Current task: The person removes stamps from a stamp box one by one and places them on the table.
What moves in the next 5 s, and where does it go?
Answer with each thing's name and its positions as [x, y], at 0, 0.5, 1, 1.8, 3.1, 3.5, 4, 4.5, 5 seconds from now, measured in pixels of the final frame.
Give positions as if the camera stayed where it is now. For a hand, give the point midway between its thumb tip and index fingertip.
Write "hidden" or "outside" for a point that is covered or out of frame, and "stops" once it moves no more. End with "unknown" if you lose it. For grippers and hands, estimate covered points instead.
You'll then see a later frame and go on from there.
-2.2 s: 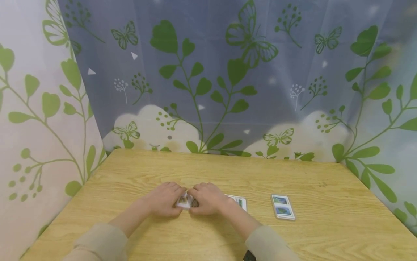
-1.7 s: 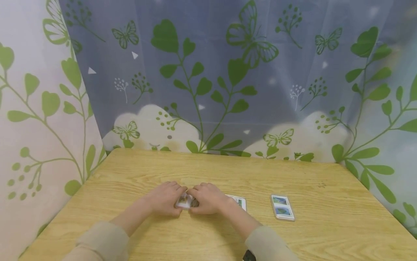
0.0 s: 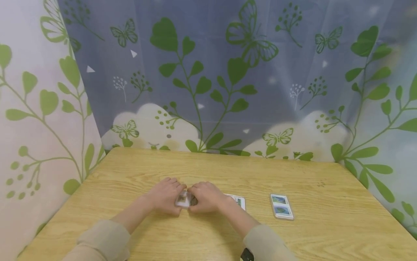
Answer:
clear plastic stamp box lid: [188, 199] [188, 200] [187, 200] [187, 199] [187, 200] [187, 199] [190, 198] [198, 192] [204, 188]
right hand: [190, 197] [190, 197] [190, 198] [189, 197] [190, 197] [190, 196] [193, 192] [204, 188] [207, 187]

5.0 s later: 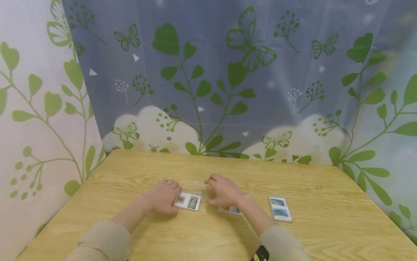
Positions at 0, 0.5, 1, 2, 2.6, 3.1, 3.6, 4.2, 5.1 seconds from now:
clear plastic stamp box lid: [203, 190] [211, 183] [223, 180] [235, 181] hidden hidden [236, 181] stops
right hand: [207, 188] [212, 182] [224, 179] [231, 178] [214, 176] [203, 180] [197, 188] [198, 189] [197, 195]

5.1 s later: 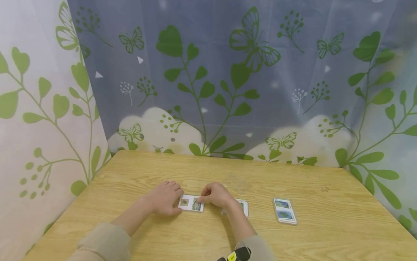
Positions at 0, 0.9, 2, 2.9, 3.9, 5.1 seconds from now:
green rectangular stamp: [197, 204] [197, 203] [200, 194] [208, 173] [206, 181] [208, 182]
right hand: [200, 196] [200, 195] [208, 188] [214, 174] [213, 182] [213, 182]

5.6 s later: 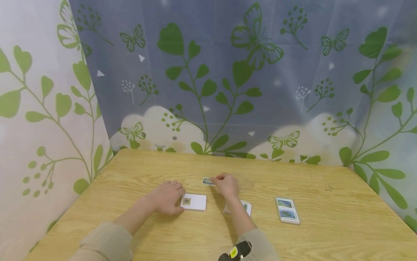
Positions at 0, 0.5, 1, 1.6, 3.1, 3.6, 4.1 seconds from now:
right hand: [214, 177] [204, 177] [196, 185] [191, 192] [190, 197] [193, 196] [195, 192]

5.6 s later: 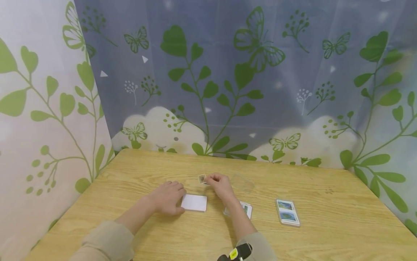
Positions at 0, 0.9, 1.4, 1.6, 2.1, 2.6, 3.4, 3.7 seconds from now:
small brown square stamp: [203, 179] [215, 168] [213, 171] [213, 172] [214, 175] stops
right hand: [207, 178] [219, 167] [216, 168] [216, 169] [219, 174] [221, 176] [223, 168] [225, 166]

